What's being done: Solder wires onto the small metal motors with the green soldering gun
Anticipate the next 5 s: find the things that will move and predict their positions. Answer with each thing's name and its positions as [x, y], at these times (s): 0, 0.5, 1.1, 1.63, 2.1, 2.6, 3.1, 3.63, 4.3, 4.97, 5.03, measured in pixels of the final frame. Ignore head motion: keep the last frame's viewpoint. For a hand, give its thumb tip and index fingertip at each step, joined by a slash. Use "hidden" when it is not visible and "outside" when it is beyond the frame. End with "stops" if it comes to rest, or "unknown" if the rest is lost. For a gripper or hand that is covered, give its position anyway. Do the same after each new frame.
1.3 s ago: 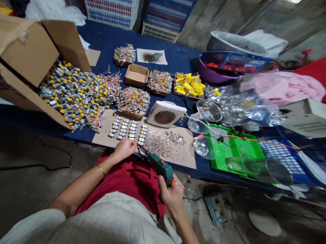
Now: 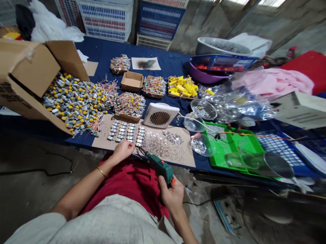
green soldering gun: [161, 168] [158, 167] [149, 173] [166, 170] [167, 173] [169, 170] [172, 167] [169, 157] [164, 150] stops
thin short wire: [137, 148] [136, 148] [136, 148] [137, 149] [136, 152] [135, 152] [135, 161] [134, 157] [137, 145] stops
right hand: [160, 174]/[158, 172] [157, 173]/[155, 172] [151, 182]/[150, 168] [163, 177]/[161, 175] [165, 179]/[164, 184] [167, 174]/[168, 187] [173, 167]/[169, 176] [168, 161]/[170, 174] [164, 153]/[173, 167] [161, 152]/[170, 166] [161, 153]/[170, 165]

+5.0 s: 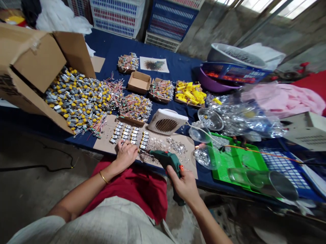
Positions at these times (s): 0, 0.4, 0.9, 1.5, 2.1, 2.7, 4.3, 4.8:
green soldering gun: [169, 161] [173, 163] [186, 171] [190, 179] [196, 181] [193, 174] hidden [185, 163]
left hand: [137, 150]/[137, 152] [137, 150]/[137, 152] [137, 150]/[137, 151] [128, 157]/[137, 150] [138, 151]/[136, 155] [135, 122]/[135, 125] [94, 108]/[94, 107] [102, 136]/[98, 134]
right hand: [167, 165]/[175, 180] [171, 166]/[177, 179] [188, 174]/[182, 184] [190, 179]/[183, 188] [199, 182]/[188, 185] [195, 174]/[185, 179] unknown

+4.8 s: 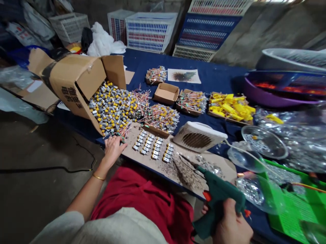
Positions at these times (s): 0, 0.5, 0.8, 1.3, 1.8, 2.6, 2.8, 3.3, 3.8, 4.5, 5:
green soldering gun: [222, 194] [234, 210] [245, 216] [238, 207] [242, 209] outside [258, 237] [250, 233] outside outside outside
thin short wire: hidden [123, 133] [131, 143] [139, 139] [138, 135] [173, 177] [165, 177] hidden hidden [195, 203] [200, 205]
left hand: [125, 143]/[122, 141] [121, 135]/[120, 136] [130, 146]/[130, 146] [138, 143]/[137, 140] [136, 140]/[136, 139] [173, 173]/[171, 174] [168, 176]/[166, 171] [179, 186]/[177, 185] [179, 181]/[178, 182] [193, 190]/[192, 194] [199, 195]/[197, 198]
right hand: [222, 195]/[214, 199] [245, 215]/[227, 213] [252, 220]/[235, 219] [244, 211]/[232, 213] [247, 212]/[235, 216] outside [269, 243]/[242, 239] [262, 241]/[236, 237] outside/[243, 243] outside outside

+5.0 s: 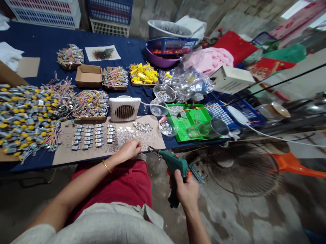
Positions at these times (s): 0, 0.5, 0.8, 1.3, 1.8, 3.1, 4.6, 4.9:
green soldering gun: [175, 165] [172, 167] [170, 166] [169, 164] [168, 163] [173, 165] [165, 147] [145, 133]
thin short wire: [142, 152] [142, 152] [142, 151] [143, 152] [143, 152] [143, 152] [126, 140] [127, 143]
left hand: [139, 147]/[140, 149] [139, 147]/[139, 149] [139, 147]/[139, 149] [139, 147]/[140, 149] [139, 147]/[139, 149] [139, 147]/[139, 149] [126, 139]/[124, 141] [127, 141]/[123, 140]
right hand: [174, 168]/[172, 182] [172, 170]/[171, 184] [169, 169]/[170, 182] [167, 168]/[170, 179] [166, 168]/[167, 176] [170, 169]/[172, 179] [168, 147]/[158, 151] [155, 132]/[140, 129]

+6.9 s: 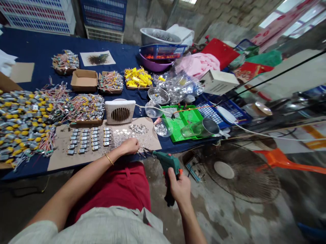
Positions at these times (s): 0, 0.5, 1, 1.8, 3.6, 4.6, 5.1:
green soldering gun: [169, 163] [165, 162] [172, 164] [170, 163] [123, 137] [127, 140] [123, 138]
thin short wire: [141, 152] [141, 153] [142, 152] [141, 152] [109, 147] [104, 142] [104, 142]
left hand: [138, 147]/[136, 152] [138, 147]/[136, 153] [138, 147]/[137, 153] [139, 148]/[137, 153] [106, 145]/[108, 147] [99, 142]/[101, 144] [99, 142]/[101, 144]
right hand: [168, 166]/[169, 180] [163, 166]/[165, 177] [170, 168]/[169, 180] [168, 167]/[167, 178] [131, 135]/[121, 140] [126, 142]/[134, 153] [121, 141]/[131, 150]

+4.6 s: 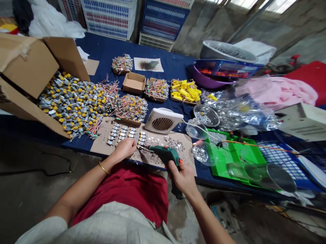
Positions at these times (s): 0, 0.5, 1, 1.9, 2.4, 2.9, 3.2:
green soldering gun: [168, 157] [165, 153] [174, 158] [174, 162] [174, 176] [165, 171] [164, 170]
thin short wire: [138, 146] [137, 146] [137, 148] [134, 159] [136, 157] [137, 149] [137, 149]
left hand: [133, 145]/[134, 148] [133, 145]/[134, 147] [133, 145]/[134, 147] [131, 151]/[134, 146] [135, 153]/[135, 155] [135, 148]/[135, 149] [135, 147]/[135, 148]
right hand: [168, 159]/[172, 173] [163, 156]/[170, 169] [177, 161]/[177, 175] [172, 164]/[167, 164] [170, 180]/[166, 186] [163, 178]/[160, 179] [162, 176]/[159, 174]

